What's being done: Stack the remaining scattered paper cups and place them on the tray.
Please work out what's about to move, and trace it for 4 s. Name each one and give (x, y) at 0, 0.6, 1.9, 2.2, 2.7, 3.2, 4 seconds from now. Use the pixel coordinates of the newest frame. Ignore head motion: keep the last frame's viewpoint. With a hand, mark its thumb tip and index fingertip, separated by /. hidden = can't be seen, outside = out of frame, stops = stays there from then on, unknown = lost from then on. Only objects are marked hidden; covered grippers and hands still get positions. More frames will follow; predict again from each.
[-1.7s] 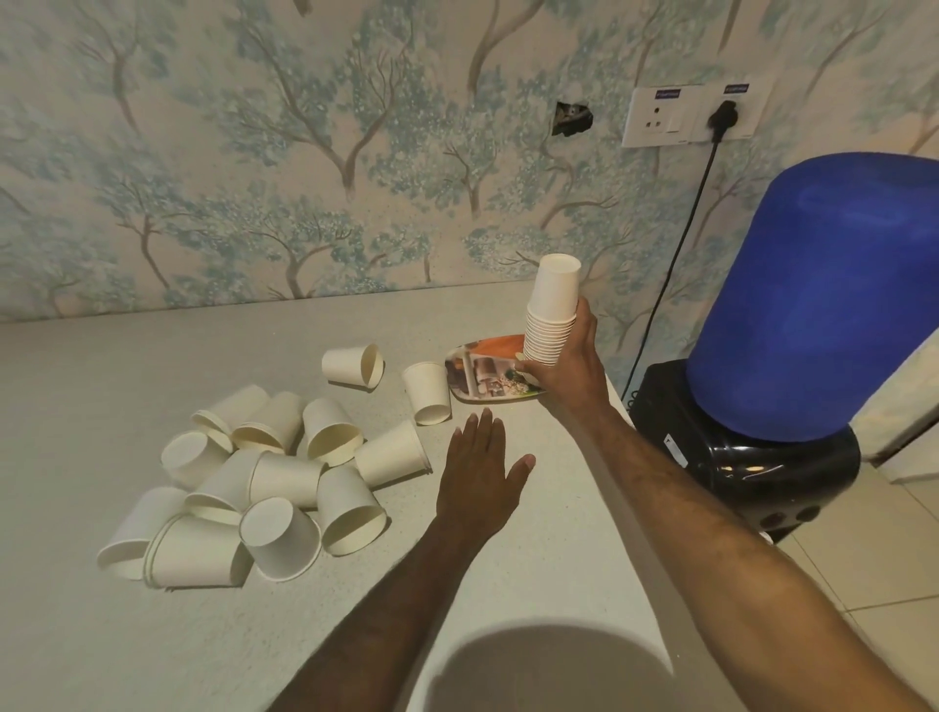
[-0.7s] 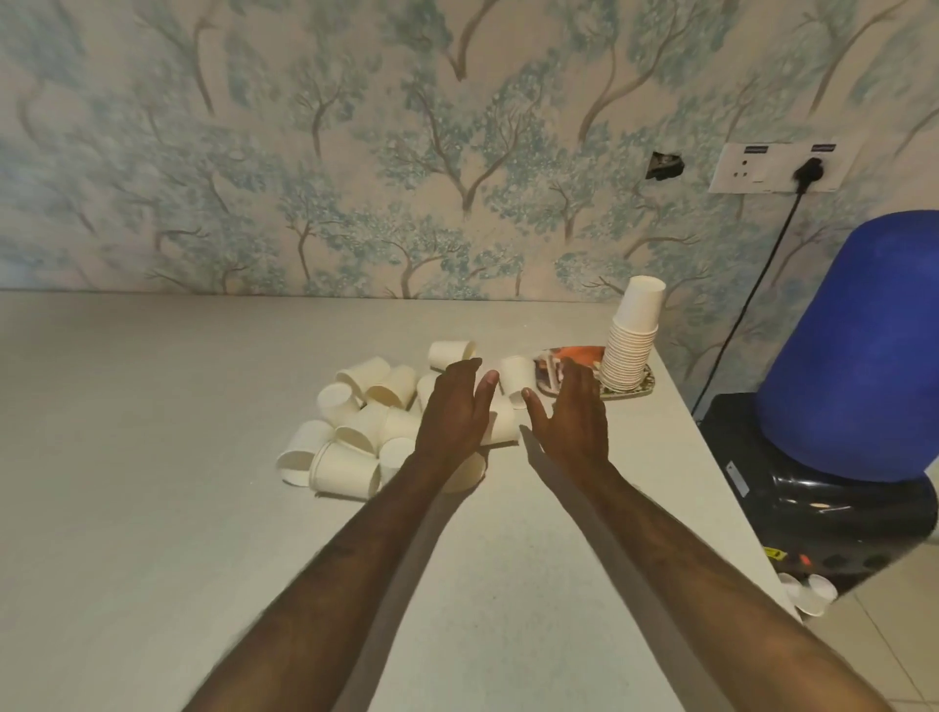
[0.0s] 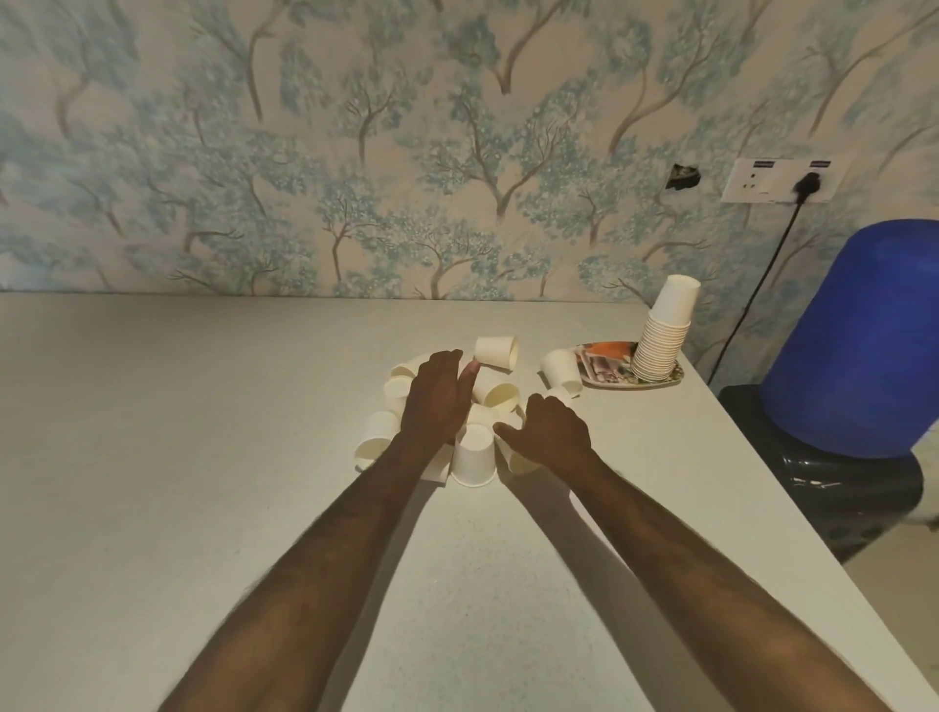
white paper cup: (514, 445) (524, 396) (436, 360) (435, 350) (446, 347) (381, 342) (342, 358)
white paper cup: (474, 454) (474, 454) (476, 445) (489, 374) (463, 346) hidden hidden
white paper cup: (436, 464) (436, 464) (436, 464) (436, 464) (436, 464) (404, 454) (379, 378)
left hand: (470, 365)/(458, 357) (480, 354)/(468, 342) (428, 366)/(406, 339) (423, 355)/(402, 330) (432, 339)/(416, 321) (366, 336)/(347, 321) (318, 347)/(308, 331)
right hand: (496, 423)/(528, 418) (522, 390)/(544, 382) (463, 436)/(489, 405) (500, 351)/(516, 337) (471, 339)/(465, 341) (386, 472)/(400, 421) (365, 406)/(385, 319)

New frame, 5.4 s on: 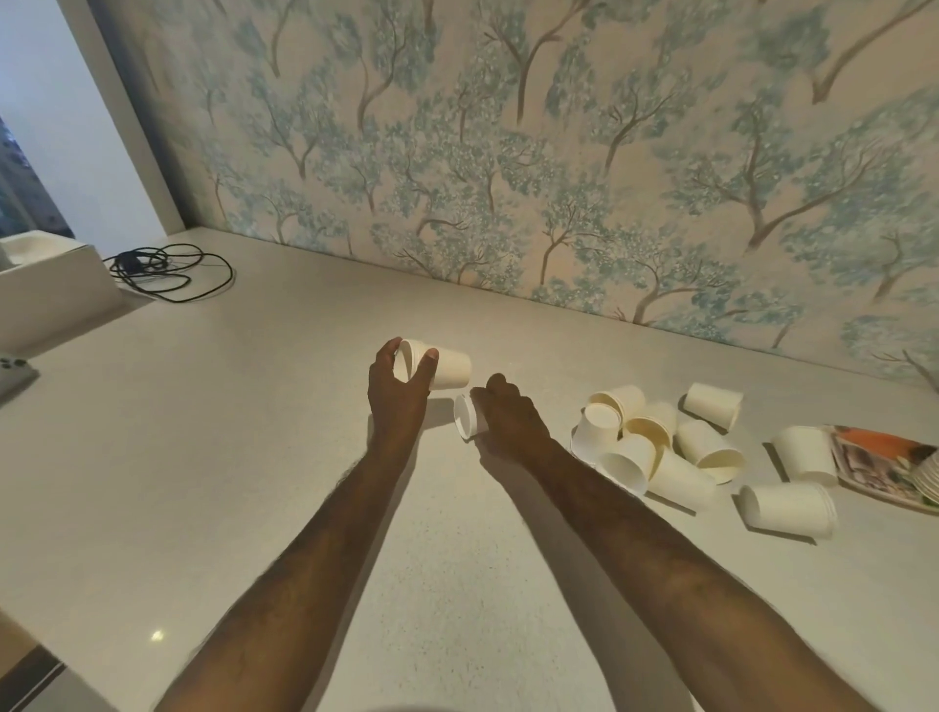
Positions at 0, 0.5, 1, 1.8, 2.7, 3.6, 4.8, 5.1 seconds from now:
white paper cup: (434, 366) (452, 365) (463, 376) (556, 389) (576, 391) (604, 402) stops
white paper cup: (471, 414) (487, 423) (512, 411) (586, 403) hidden hidden hidden hidden
white paper cup: (628, 462) (628, 462) (628, 462) (628, 462) (643, 480) (646, 419) hidden hidden
left hand: (430, 353)/(400, 342) (447, 353)/(417, 342) (456, 363)/(428, 352) (555, 375)/(526, 354) (573, 375)/(540, 357) (604, 387)/(573, 363) stops
right hand: (479, 440)/(481, 400) (493, 447)/(500, 403) (516, 438)/(525, 395) (569, 435)/(591, 372) (631, 459)/(646, 437) (660, 397)/(683, 402) (656, 508)/(671, 451) (662, 493)/(681, 431)

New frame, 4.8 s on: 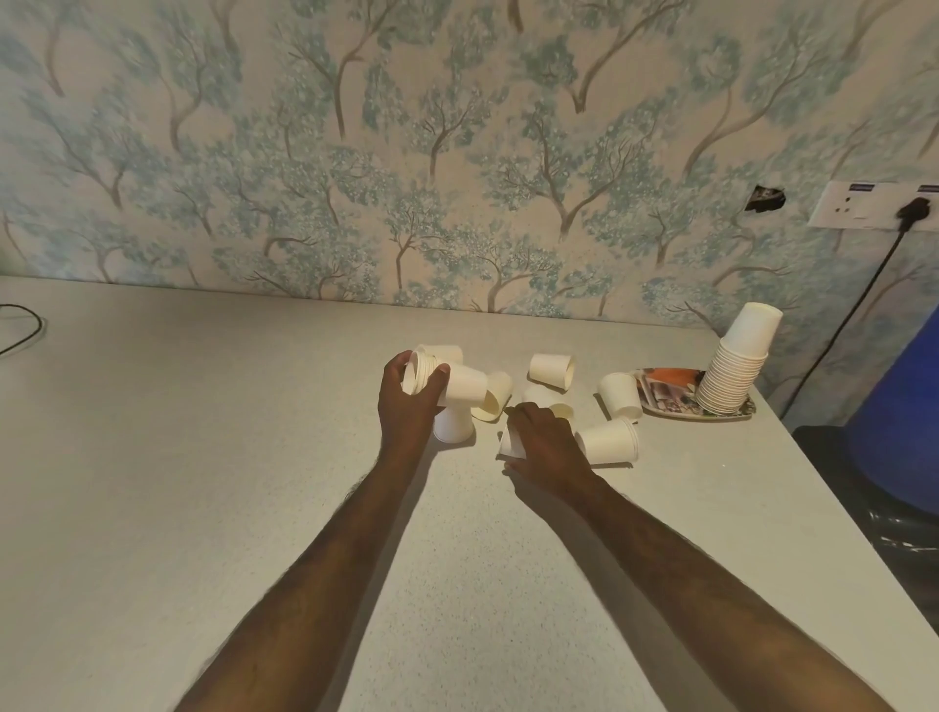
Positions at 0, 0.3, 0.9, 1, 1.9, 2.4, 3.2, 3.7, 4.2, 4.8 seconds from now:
white paper cup: (446, 382) (446, 384) (467, 385) (473, 385) (508, 387) (533, 382) (542, 370) (506, 365) (482, 364) (519, 366)
white paper cup: (516, 439) (509, 430) (491, 392) (492, 395) hidden hidden hidden hidden hidden hidden
white paper cup: (607, 443) (607, 443) (607, 443) (607, 443) (598, 445) (633, 384) (569, 376) hidden hidden hidden
white paper cup: (549, 401) (549, 401) (549, 401) (549, 401) (549, 401) (549, 401) (549, 401) (549, 401) (544, 399) (586, 370)
left hand: (439, 370)/(410, 354) (439, 371)/(411, 355) (472, 372)/(447, 357) (481, 374)/(456, 357) (506, 375)/(476, 358) (530, 369)/(499, 353) (544, 359)/(505, 344) (505, 355)/(460, 341) (482, 356)/(436, 344) (521, 358)/(477, 347)
right hand: (503, 466)/(510, 415) (504, 451)/(512, 395) (485, 418)/(499, 357) (485, 416)/(499, 354) (597, 468)/(597, 420) (621, 382)/(640, 378) (574, 372)/(576, 374) (549, 380)/(561, 389) (538, 414)/(559, 398) (589, 365)/(588, 368)

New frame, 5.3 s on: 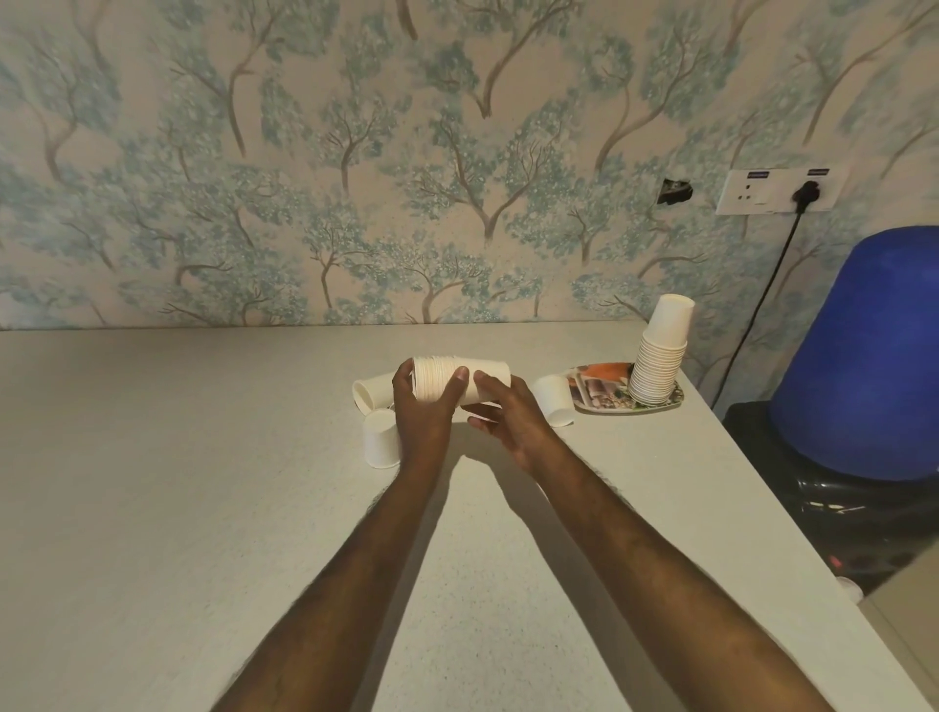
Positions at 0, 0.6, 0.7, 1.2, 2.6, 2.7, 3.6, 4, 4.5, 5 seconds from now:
white paper cup: (456, 379) (449, 383) (444, 382) (458, 379) (345, 382) (341, 381) (343, 381) (357, 383) (338, 383) (341, 389)
white paper cup: (381, 439) (381, 439) (381, 439) (381, 439) (381, 439) (374, 440) (422, 370) (395, 380) hidden hidden
left hand: (462, 371)/(414, 360) (448, 378)/(399, 364) (445, 378)/(397, 363) (464, 371)/(414, 361) (346, 376)/(295, 372) (342, 377)/(290, 372) (345, 377)/(298, 370) (360, 378)/(321, 371) (341, 379)/(295, 378) (344, 386)/(298, 386)
right hand: (481, 376)/(484, 378) (532, 405)/(576, 386) (535, 406)/(576, 387) (538, 405)/(547, 384) (393, 417)/(398, 398) (372, 425)/(387, 402) (427, 370)/(430, 366) (396, 375)/(401, 374) (412, 384)/(452, 393) (418, 382)/(435, 385)

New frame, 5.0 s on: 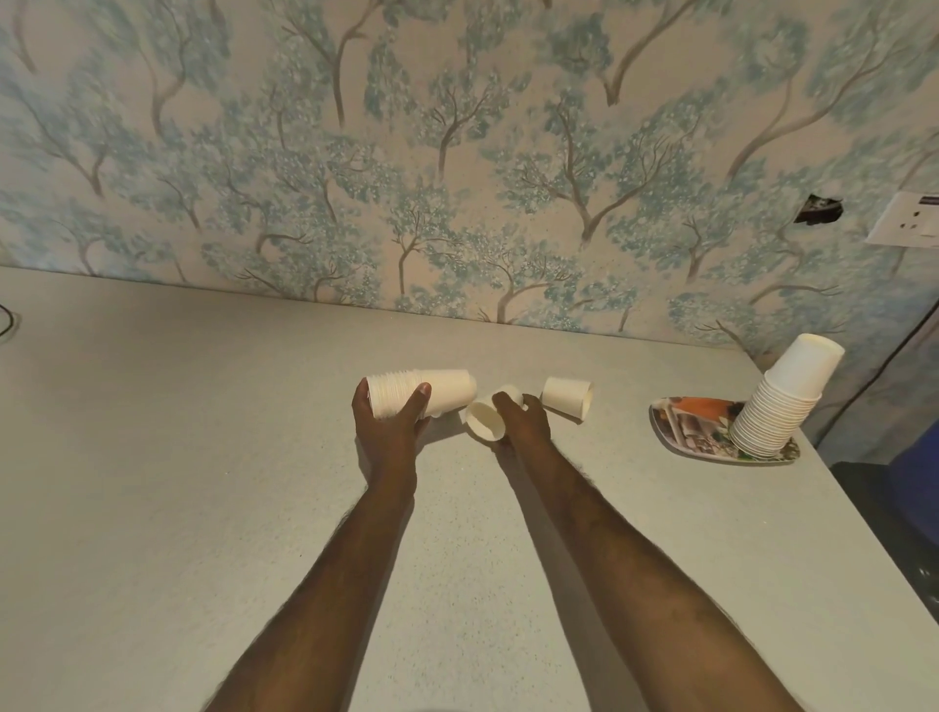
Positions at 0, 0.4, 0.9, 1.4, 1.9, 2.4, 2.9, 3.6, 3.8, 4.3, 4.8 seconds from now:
white paper cup: (421, 392) (434, 391) (430, 382) (405, 373) (384, 380) (403, 387) (439, 387) (445, 383) (441, 384) (440, 382) (471, 380)
white paper cup: (493, 414) (486, 385) (447, 353) hidden hidden hidden hidden hidden hidden hidden hidden
white paper cup: hidden hidden hidden (448, 396) (438, 403) (473, 391) (470, 390) hidden hidden hidden hidden
white paper cup: (566, 398) (566, 398) (566, 398) (566, 398) (566, 398) (566, 398) (566, 398) (566, 398) (553, 391) (577, 376) (540, 380)
left hand: (426, 391)/(375, 381) (444, 387)/(389, 378) (438, 380)/(379, 381) (407, 368)/(358, 377) (386, 374)/(338, 384) (408, 381)/(359, 384) (448, 386)/(397, 378) (461, 386)/(396, 382) (457, 386)/(391, 382) (455, 385)/(390, 383) (495, 381)/(430, 382)
right hand: (500, 394)/(515, 398) (492, 383)/(495, 386) (453, 377)/(476, 374) (471, 395)/(472, 374) (443, 426)/(450, 386) (462, 417)/(483, 382) (464, 416)/(476, 374) (528, 398)/(549, 369) (546, 410)/(561, 380) (563, 373)/(586, 361) (547, 374)/(562, 382)

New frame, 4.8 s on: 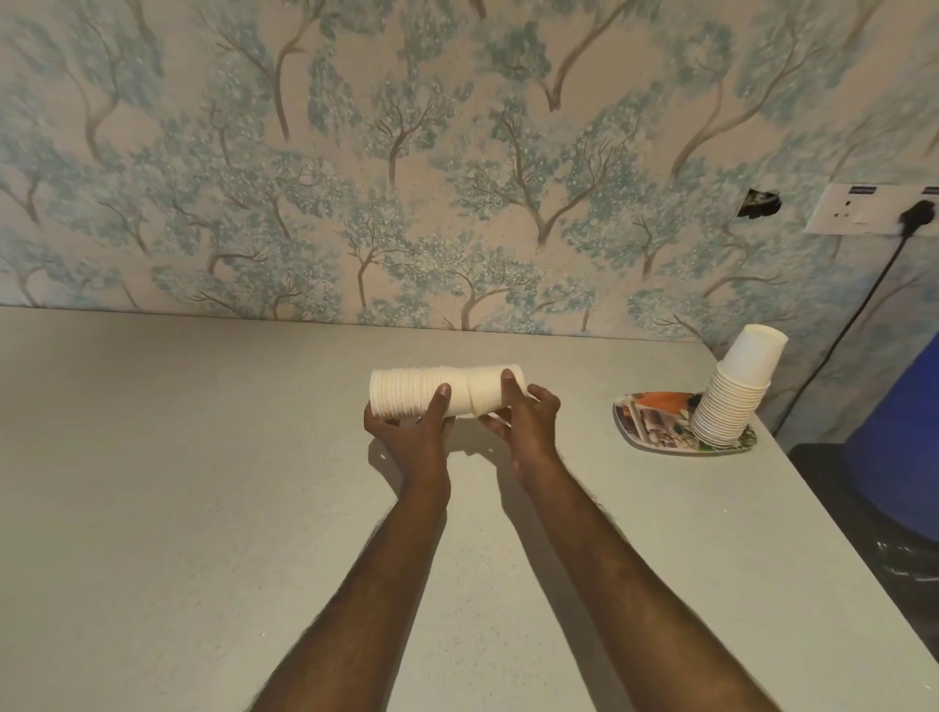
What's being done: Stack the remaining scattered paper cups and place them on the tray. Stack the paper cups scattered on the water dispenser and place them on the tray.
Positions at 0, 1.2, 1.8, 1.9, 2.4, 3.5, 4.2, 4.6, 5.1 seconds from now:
white paper cup: (425, 392) (607, 394) (652, 380) (652, 375) (657, 370) (667, 390) stops
left hand: (450, 391)/(387, 396) (578, 417)/(573, 401) (608, 453)/(592, 430) (603, 473)/(580, 444) (631, 508)/(593, 460) (621, 494)/(600, 463) (857, 565)/(793, 520) outside/(879, 522) outside/(918, 587)
right hand: (502, 381)/(520, 387) (591, 399)/(632, 376) (614, 417)/(668, 375) (618, 412)/(671, 369) (632, 407)/(681, 367) (684, 501)/(711, 465) (920, 583)/(913, 544) outside outside

